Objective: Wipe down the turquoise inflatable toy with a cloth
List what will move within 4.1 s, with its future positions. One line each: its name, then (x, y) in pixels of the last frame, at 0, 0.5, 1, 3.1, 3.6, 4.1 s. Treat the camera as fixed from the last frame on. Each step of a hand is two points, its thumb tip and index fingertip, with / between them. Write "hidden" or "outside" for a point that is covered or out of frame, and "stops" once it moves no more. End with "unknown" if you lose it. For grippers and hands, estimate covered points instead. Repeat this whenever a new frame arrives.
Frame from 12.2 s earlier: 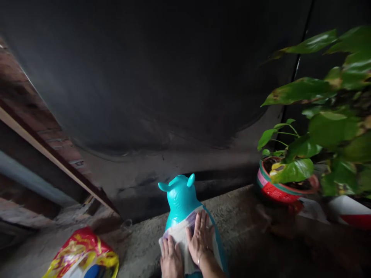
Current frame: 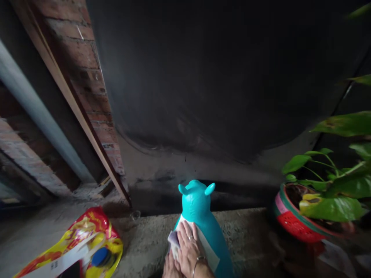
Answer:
white and purple cloth: (190, 247) (192, 251) (193, 254) (193, 270) (192, 250) (193, 247)

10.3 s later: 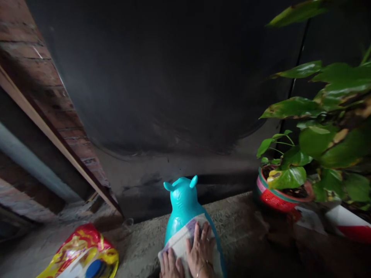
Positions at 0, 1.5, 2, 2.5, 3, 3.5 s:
white and purple cloth: (187, 247) (184, 239) (185, 250) (185, 240) (187, 237) (187, 253)
right hand: (189, 238)/(198, 224) (169, 244)/(167, 228) (181, 255)/(184, 237) (188, 231)/(198, 218) (188, 233)/(195, 220) (186, 261)/(186, 242)

